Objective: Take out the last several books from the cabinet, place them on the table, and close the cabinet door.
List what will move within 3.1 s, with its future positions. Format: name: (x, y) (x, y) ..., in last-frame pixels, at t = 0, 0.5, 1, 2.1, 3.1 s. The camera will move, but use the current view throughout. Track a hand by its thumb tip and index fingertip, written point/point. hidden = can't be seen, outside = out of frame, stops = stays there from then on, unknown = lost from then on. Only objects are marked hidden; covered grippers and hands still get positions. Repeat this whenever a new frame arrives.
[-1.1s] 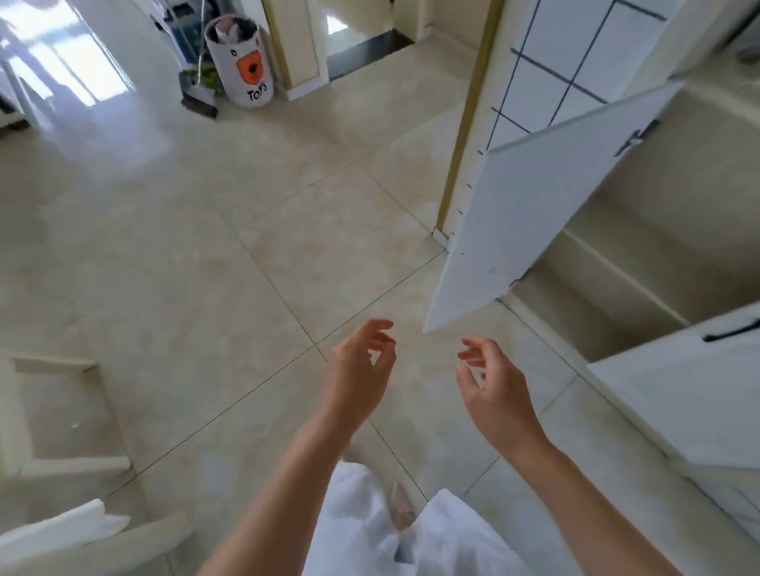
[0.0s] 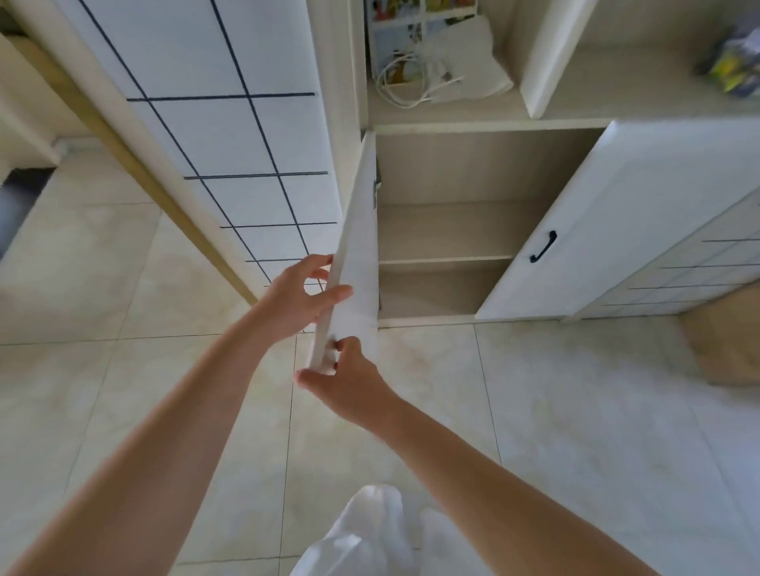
white cabinet door: (354, 261) (434, 272) (543, 229) (502, 168) (498, 182)
left hand: (350, 288)/(338, 261) (451, 275)/(411, 222) (515, 222)/(497, 188) (500, 156)/(509, 119) (507, 155)/(515, 109)
right hand: (297, 374)/(327, 348) (442, 370)/(440, 341) (600, 257)/(578, 245) (609, 172)/(588, 119) (607, 147)/(613, 88)

